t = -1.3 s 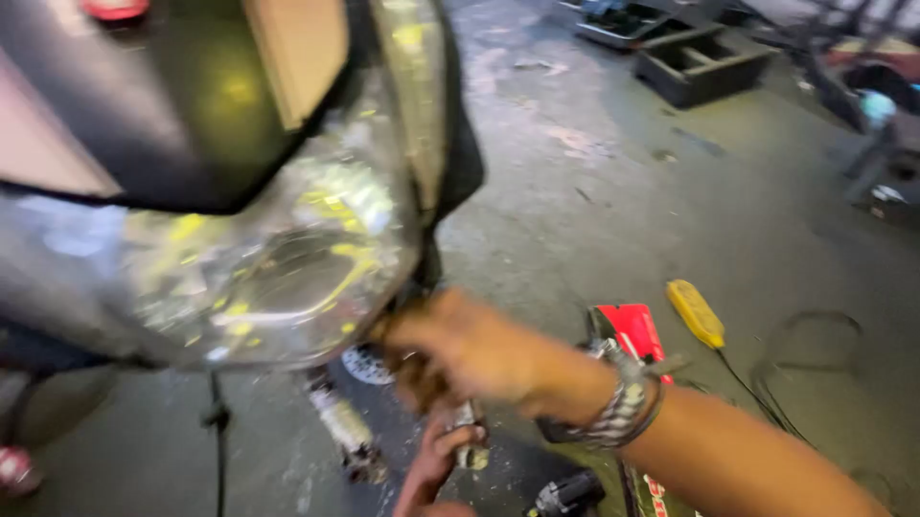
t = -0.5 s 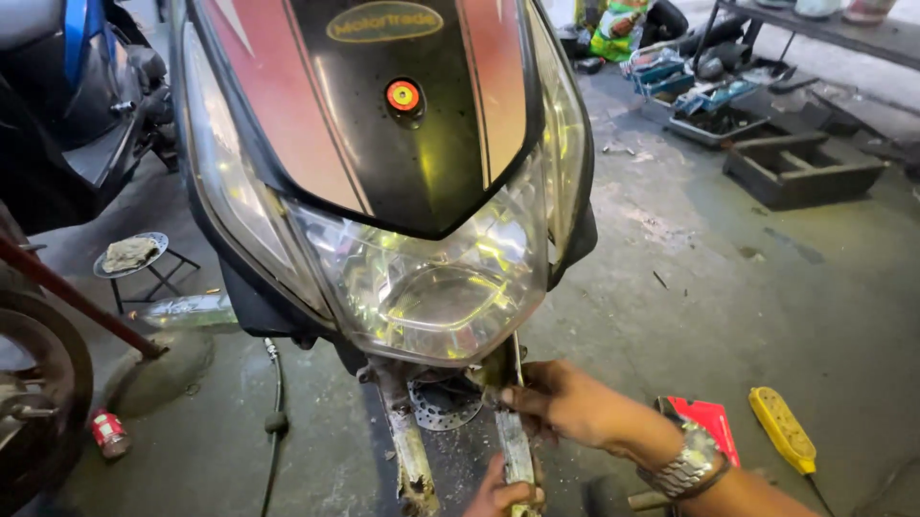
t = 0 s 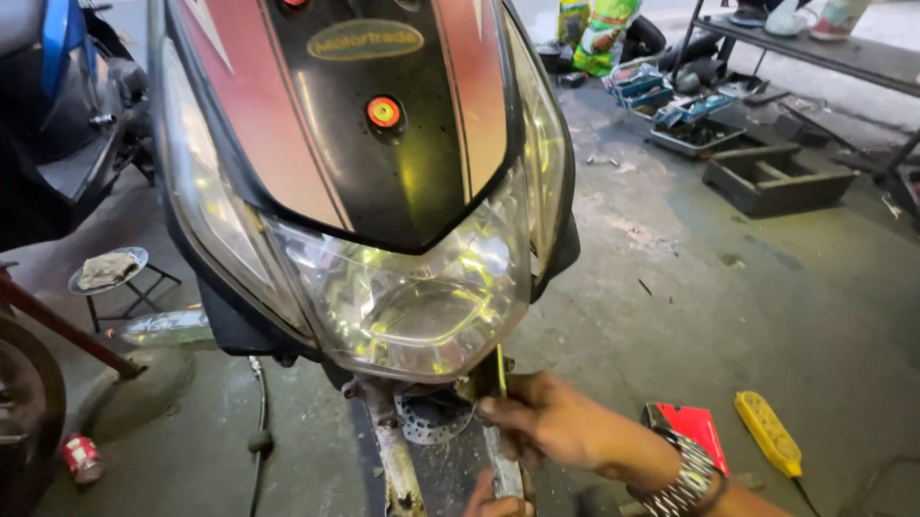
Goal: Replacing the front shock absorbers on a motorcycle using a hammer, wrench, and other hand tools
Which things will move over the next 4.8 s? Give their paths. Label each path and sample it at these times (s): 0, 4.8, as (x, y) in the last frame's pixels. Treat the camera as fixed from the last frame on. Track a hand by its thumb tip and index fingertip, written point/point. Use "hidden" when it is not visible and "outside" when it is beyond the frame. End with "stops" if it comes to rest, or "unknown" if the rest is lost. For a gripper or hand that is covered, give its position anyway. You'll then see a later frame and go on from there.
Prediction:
right hand: (484, 401)/(502, 434) (533, 462)/(516, 455)

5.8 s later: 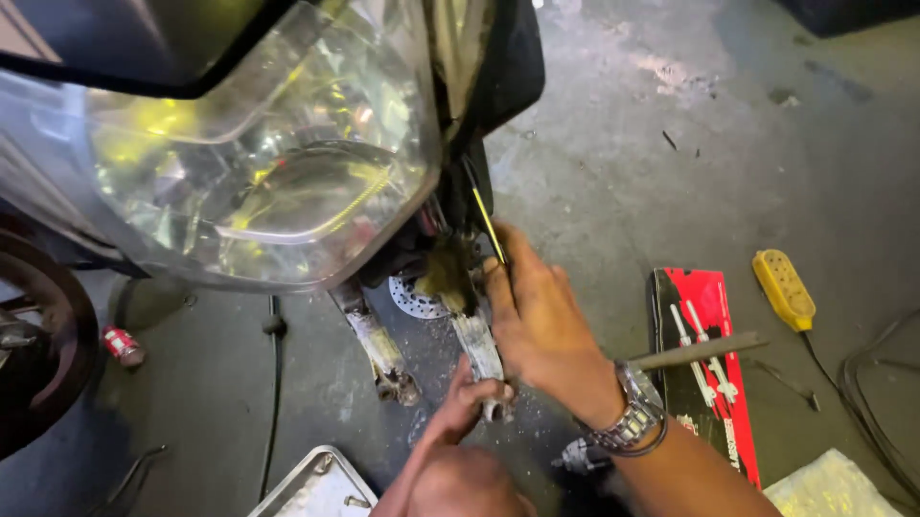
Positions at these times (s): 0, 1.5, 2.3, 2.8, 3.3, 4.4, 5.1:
steel combination wrench: (487, 223) (489, 223) (477, 231) (480, 249) (484, 244) (482, 245) (491, 248)
worn silver fork leg with caliper mount: (473, 335) (492, 313) (495, 317) stops
left hand: (501, 392)/(475, 353) (519, 358)/(518, 356) (522, 363)/(521, 355) (520, 364)/(519, 356) (525, 368)/(523, 362) stops
right hand: (490, 259)/(480, 221) (447, 183)/(455, 214) (467, 242)/(452, 217) (459, 246)/(464, 258) (471, 246)/(481, 253) (467, 242)/(470, 265) (456, 204)/(453, 200)

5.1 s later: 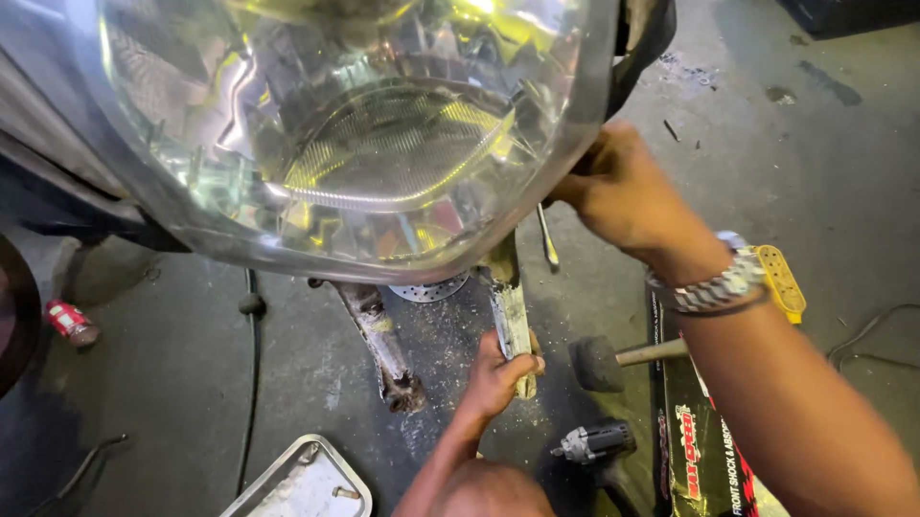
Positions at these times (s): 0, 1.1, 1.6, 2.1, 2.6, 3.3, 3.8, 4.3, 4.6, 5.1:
steel combination wrench: (546, 233) (523, 219) (524, 222) (526, 225) hidden hidden (536, 142) (551, 109) (539, 106) hidden
worn silver fork leg with caliper mount: (509, 313) (507, 317) (507, 317) (504, 322) (498, 336) (498, 327) (482, 336) stops
left hand: (544, 366)/(541, 358) (538, 363)/(538, 357) (536, 367)/(537, 358) (532, 371)/(536, 360) (520, 393)/(526, 367) (534, 382)/(520, 370) (540, 378)/(519, 372) (539, 379)/(526, 387) stops
right hand: (508, 180)/(505, 175) (528, 179)/(528, 144) (525, 179)/(536, 162) (526, 174)/(517, 150) (553, 153)/(549, 156) (515, 197)/(517, 180) (534, 177)/(538, 166) (542, 147)/(552, 137) (543, 136)/(557, 116) (500, 138)/(512, 148)

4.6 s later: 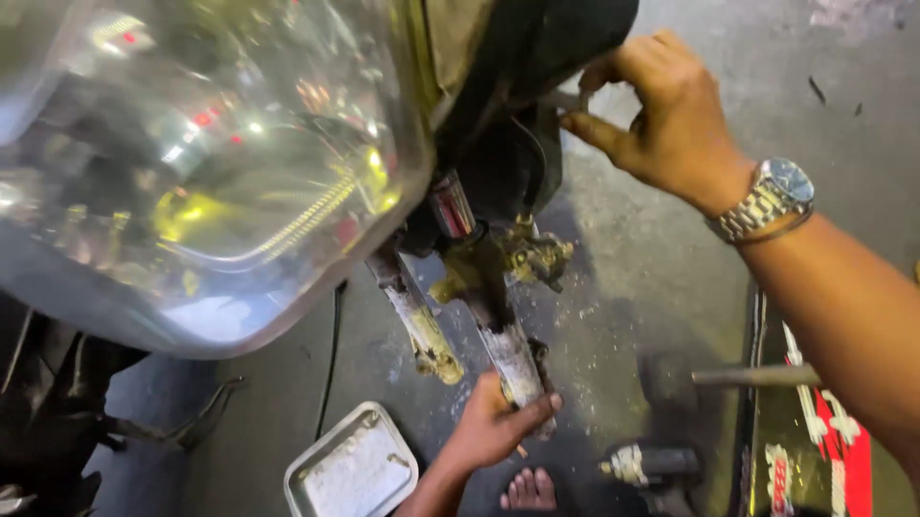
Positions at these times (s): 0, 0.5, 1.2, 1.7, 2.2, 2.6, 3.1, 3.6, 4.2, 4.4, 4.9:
steel combination wrench: (561, 101) hidden hidden hidden (552, 335) (510, 321) (509, 322) (512, 334) (497, 330) (494, 333) (492, 337)
worn silver fork leg with caliper mount: (505, 348) (503, 347) (519, 348) (513, 348) (505, 325) (529, 385) (526, 368) (533, 380) stops
left hand: (556, 401)/(540, 409) (554, 397)/(542, 401) (550, 395)/(536, 356) (543, 394)/(537, 360) (464, 292)/(464, 262) (457, 152)/(451, 103) (455, 126)/(438, 126) (472, 102)/(457, 105) (434, 137)/(424, 125) (447, 84)/(412, 84) (460, 97)/(440, 127)
right hand: (568, 133)/(581, 111) (497, 144)/(514, 155) (534, 116)/(554, 173) (531, 153)/(557, 196) (526, 369)/(549, 362) (486, 363)/(520, 333) (477, 354)/(524, 335) (480, 351)/(528, 336) (476, 358)/(514, 333) (481, 359)/(518, 336) (485, 362)/(522, 339)

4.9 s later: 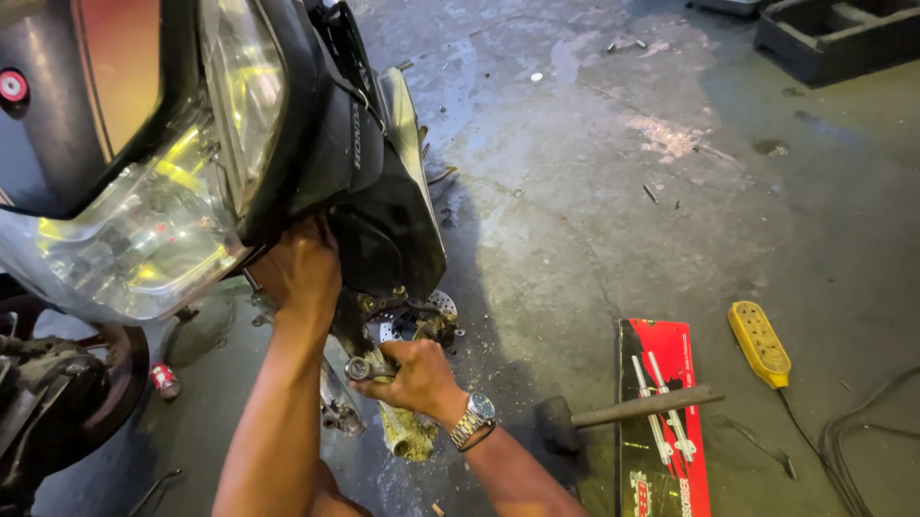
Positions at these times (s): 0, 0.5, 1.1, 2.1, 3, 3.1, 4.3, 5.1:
left hand: (318, 213)/(312, 229) (311, 214)/(303, 218) (314, 213)/(303, 231) (332, 225)/(319, 246) (315, 211)/(310, 238) (311, 209)/(308, 237) (315, 210)/(315, 236) (312, 219)/(313, 242)

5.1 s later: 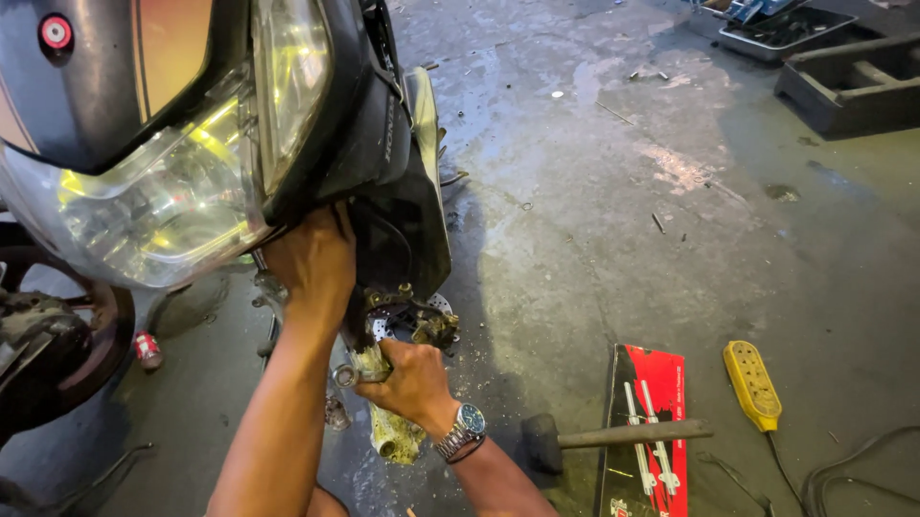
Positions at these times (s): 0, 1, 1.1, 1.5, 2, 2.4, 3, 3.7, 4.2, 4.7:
steel combination wrench: (355, 376) (354, 380) (354, 376) (354, 377) (355, 376) (355, 378) (355, 375) (350, 397) (398, 388) (500, 398)
worn silver fork leg with caliper mount: (385, 408) (384, 412) (384, 411) (383, 411) (384, 412) (381, 414) (380, 409) (375, 419) (402, 385) (391, 356)
fork clamp bolt: hidden hidden hidden hidden hidden hidden hidden (368, 236) (240, 412) outside
left hand: (330, 211)/(328, 235) (341, 204)/(327, 225) (334, 193)/(322, 222) (333, 208)/(322, 239) (331, 205)/(321, 234) (343, 216)/(325, 224) (334, 198)/(327, 196) (363, 233)/(357, 229) (249, 419)/(250, 411) outside
right hand: (349, 388)/(389, 370) (348, 389)/(386, 372) (348, 390)/(387, 372) (348, 390)/(388, 371) (349, 393)/(387, 371) (351, 389)/(386, 370) (342, 391)/(390, 376) (342, 398)/(382, 374) (392, 410)/(402, 370) (458, 408)/(505, 405)

